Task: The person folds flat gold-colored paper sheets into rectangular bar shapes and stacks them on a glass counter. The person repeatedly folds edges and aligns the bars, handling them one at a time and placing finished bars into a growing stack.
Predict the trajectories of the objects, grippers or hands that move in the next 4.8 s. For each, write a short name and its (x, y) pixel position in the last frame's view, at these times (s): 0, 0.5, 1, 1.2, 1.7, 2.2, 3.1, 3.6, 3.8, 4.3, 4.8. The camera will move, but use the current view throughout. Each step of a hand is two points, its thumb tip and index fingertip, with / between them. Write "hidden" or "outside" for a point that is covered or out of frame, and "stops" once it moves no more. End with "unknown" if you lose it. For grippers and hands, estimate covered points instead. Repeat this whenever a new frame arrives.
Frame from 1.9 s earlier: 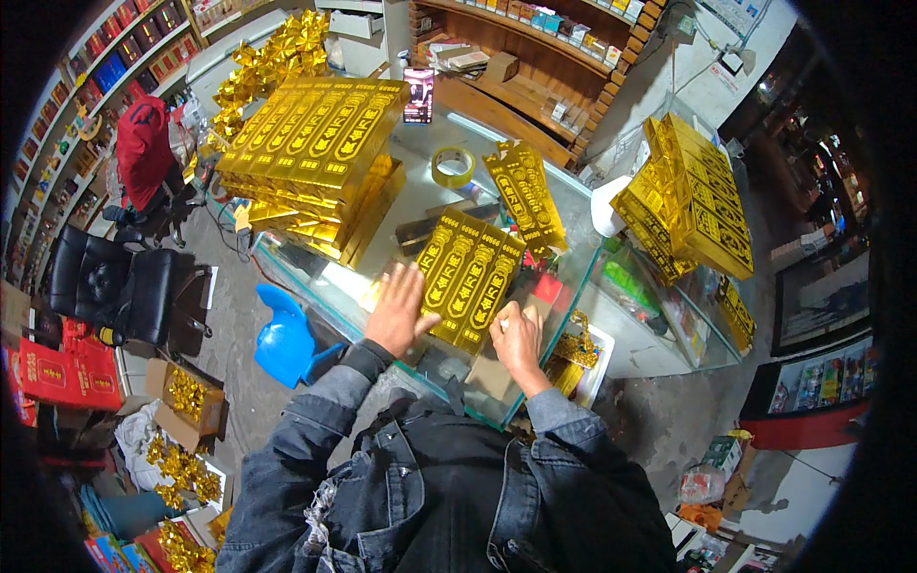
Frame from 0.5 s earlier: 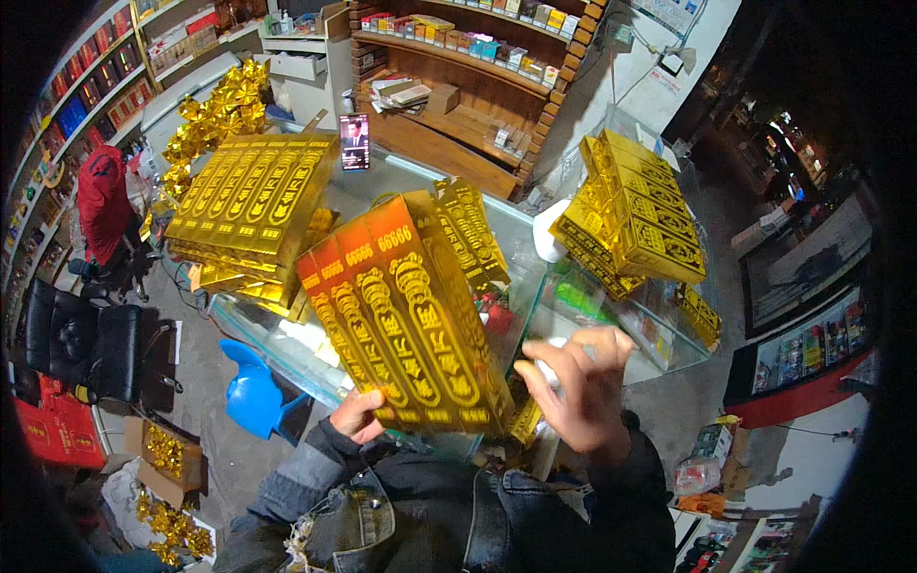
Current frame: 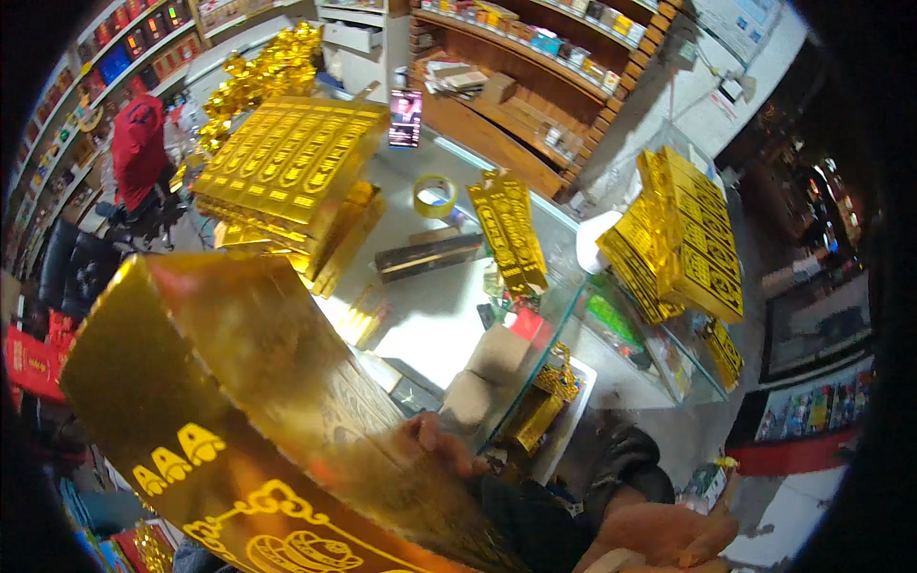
bundle of four gold paper bars: (251, 430) (195, 470) (208, 473) (226, 466) (211, 441) (415, 328) (414, 324) (414, 324) (414, 324) (415, 329) (424, 335)
small white tape roll: (580, 463) (587, 550) (593, 540) (595, 536) (602, 524) (571, 399) (517, 374) (470, 358) (491, 329) hidden hidden
left hand: (391, 432)/(412, 444) (362, 428)/(380, 440) (354, 434)/(393, 455) (362, 430)/(398, 453) (380, 413)/(404, 420) (383, 351)/(359, 316) (484, 386)/(475, 357) (438, 343)/(432, 338) (390, 296)/(382, 298) (374, 286)/(371, 286) (378, 287)/(384, 304)
right hand: (731, 512)/(744, 528) (699, 514)/(723, 530) outside outside (616, 504)/(620, 496) (561, 382)/(568, 381) (507, 359)/(508, 359) (465, 345)/(464, 345) (482, 321)/(486, 311) (476, 308)/(486, 301) (483, 298)/(491, 295)

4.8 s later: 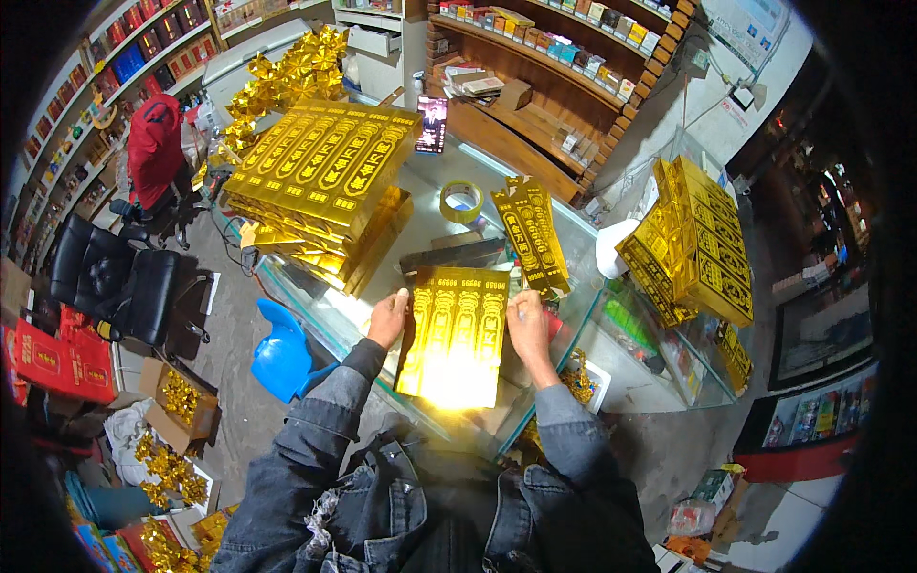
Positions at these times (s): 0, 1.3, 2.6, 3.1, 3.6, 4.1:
bundle of four gold paper bars: (454, 335) (470, 365) (443, 368) (440, 373) (473, 496) (474, 498)
small white tape roll: hidden hidden (499, 351) (516, 358) (654, 528) (660, 543)
left hand: (404, 289)/(409, 306) (458, 389)/(437, 345) (479, 342)/(463, 280) (475, 347)/(458, 300) (437, 549)/(428, 476) (446, 558)/(438, 521)
right hand: (507, 301)/(515, 298) (508, 334)/(518, 328) (493, 345)/(500, 337) (506, 351)/(513, 336) (679, 478)/(685, 476) (617, 572)/(644, 572)

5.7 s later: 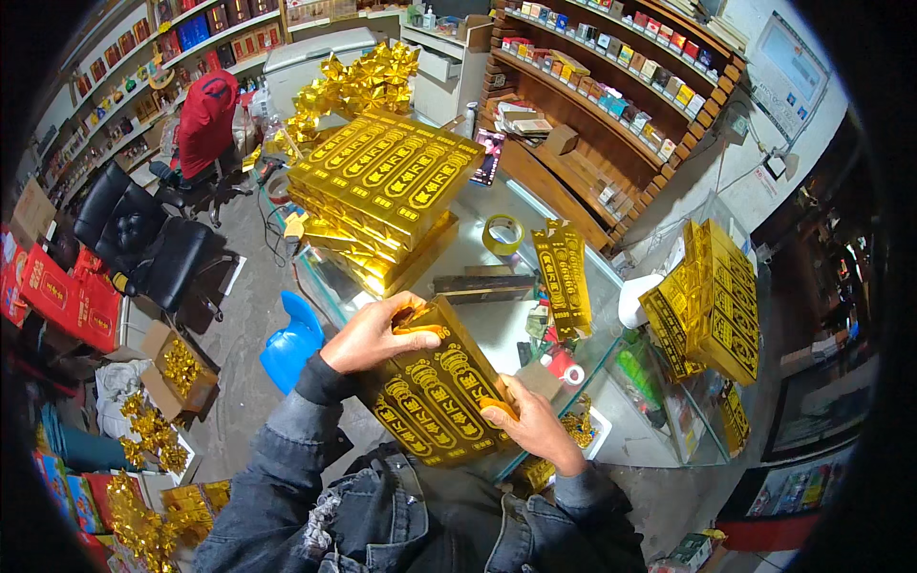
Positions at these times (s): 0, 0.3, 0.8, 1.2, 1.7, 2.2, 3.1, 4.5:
bundle of four gold paper bars: (433, 387) (480, 365) (518, 259) (365, 156) stops
gold paper bar sheet: (563, 279) (563, 279) (563, 279) (563, 279) (566, 263) (567, 276) (475, 345) (492, 390)
left hand: (442, 344)/(429, 312) (424, 318)/(399, 281) (407, 320)/(420, 325) (423, 344)/(434, 353) (442, 359)/(448, 366) (466, 366)/(468, 368) (464, 337)/(489, 326) (461, 422)/(482, 382)
right hand: (483, 407)/(498, 371) (527, 389)/(523, 387) (552, 307)/(539, 304) (479, 236)/(489, 234) (549, 307)/(581, 291) (563, 297)/(590, 292) (486, 382)/(516, 341) (517, 413)/(504, 396)

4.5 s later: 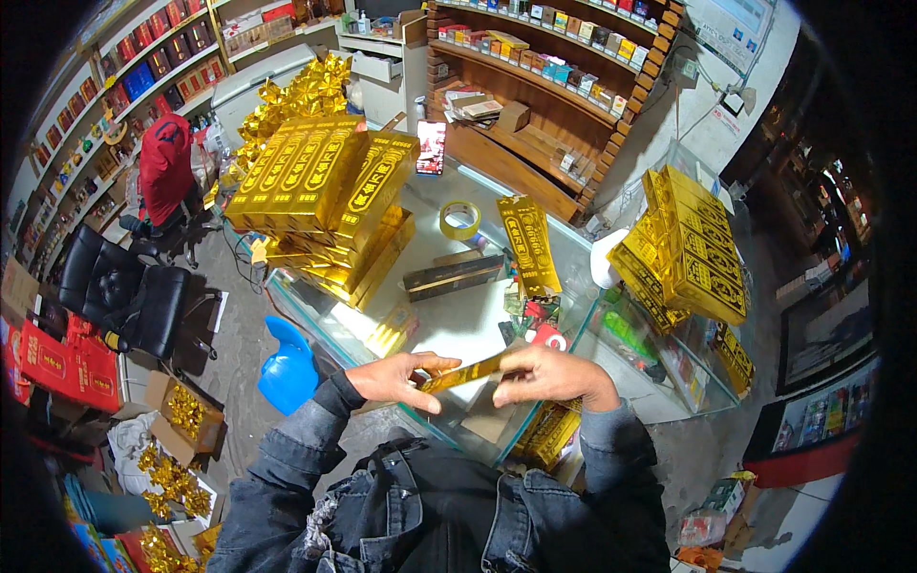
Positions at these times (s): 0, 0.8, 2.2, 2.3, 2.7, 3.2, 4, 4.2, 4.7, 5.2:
gold paper bar sheet: (466, 374) (512, 339) (470, 347) (470, 350) (472, 347) (491, 313) (481, 329) (485, 341) (488, 343) (494, 344)
left hand: (442, 411)/(460, 369) (478, 391)/(478, 377) (480, 355)/(478, 331) (480, 356)/(481, 338) (490, 365)/(471, 325) (498, 421)/(527, 393) (485, 352)/(486, 321) (489, 356)/(493, 333) (497, 366)/(486, 330) (493, 368)/(485, 324)
right hand: (494, 393)/(481, 378) (547, 292)/(541, 286) (498, 350)/(496, 339) (505, 342)/(503, 331) (491, 340)/(491, 317) (495, 331)/(493, 326) (501, 350)/(502, 331) (507, 345)/(508, 328) (505, 338)/(505, 317) (513, 337)/(506, 319)

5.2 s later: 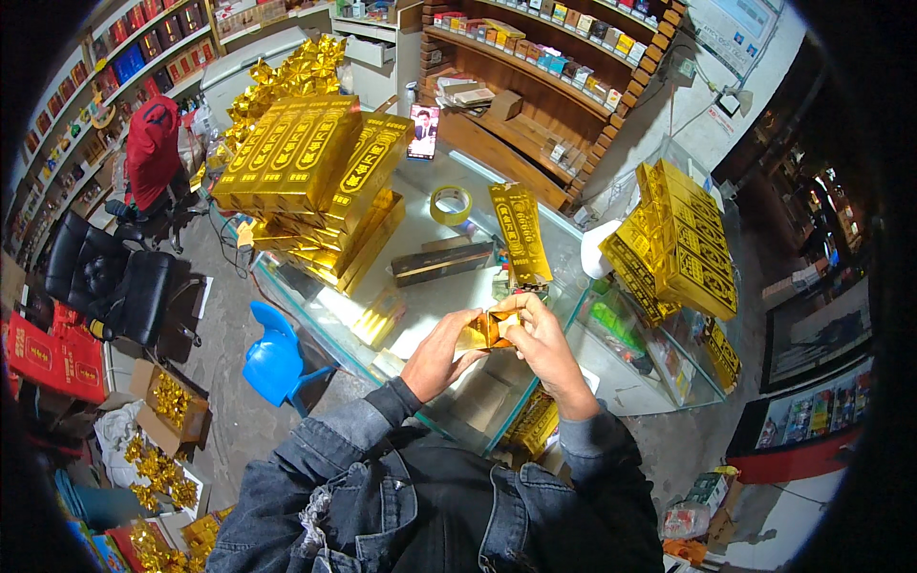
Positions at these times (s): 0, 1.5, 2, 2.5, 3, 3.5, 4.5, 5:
gold paper bar sheet: (487, 331) (382, 309) stops
gold paper bar sheet: (520, 233) (528, 240) (467, 287) (460, 282) (489, 329) (494, 331) (507, 344) (496, 303)
left hand: (484, 355)/(477, 311) (471, 287)/(449, 265) (473, 296)/(479, 288) (479, 285)/(455, 255) (498, 355)/(482, 295) (496, 353)/(498, 322) (506, 381)/(523, 344) (497, 333)/(472, 277)
right hand: (506, 324)/(499, 306) (530, 283)/(543, 273) (481, 372)/(495, 343) (488, 368)/(497, 351) (521, 344)/(519, 327) (516, 348)/(513, 324) (540, 311)/(534, 303) (475, 352)/(497, 318)

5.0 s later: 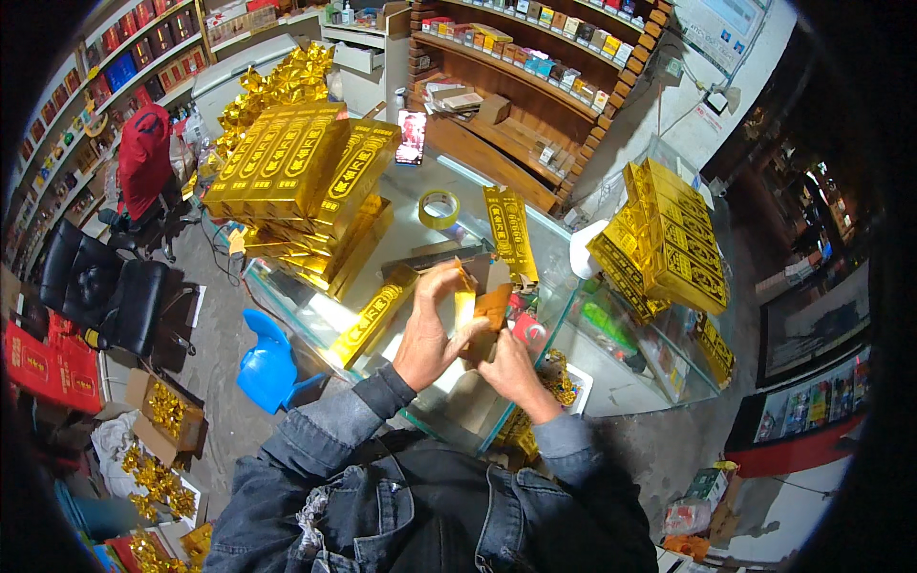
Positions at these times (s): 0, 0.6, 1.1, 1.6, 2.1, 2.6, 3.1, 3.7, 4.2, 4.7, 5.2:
gold paper bar sheet: (483, 304) (474, 333) (486, 338) (487, 335) (489, 331) (405, 316) (395, 309) (386, 321) stops
gold paper bar sheet: (510, 233) (510, 233) (510, 233) (510, 233) (510, 233) (510, 233) (507, 222) (510, 231) (467, 279) (467, 298) (488, 336)
left hand: (486, 334)/(459, 279) (483, 348)/(481, 320) (489, 361)/(489, 339) (489, 363)/(480, 315) (482, 357)/(476, 313) (435, 317)/(421, 279) (415, 322)/(402, 277) (471, 317)/(440, 275) (473, 296)/(473, 285) (493, 313)/(460, 271) (494, 360)/(487, 305)
right hand: (465, 354)/(486, 320) (494, 347)/(493, 324) (505, 328)/(494, 316) (509, 326)/(503, 310) (505, 326)/(500, 308) (516, 272)/(526, 263) (497, 268)/(526, 252) (516, 263)/(535, 258) (481, 358)/(492, 339) (483, 368)/(496, 353) (520, 346)/(515, 334)

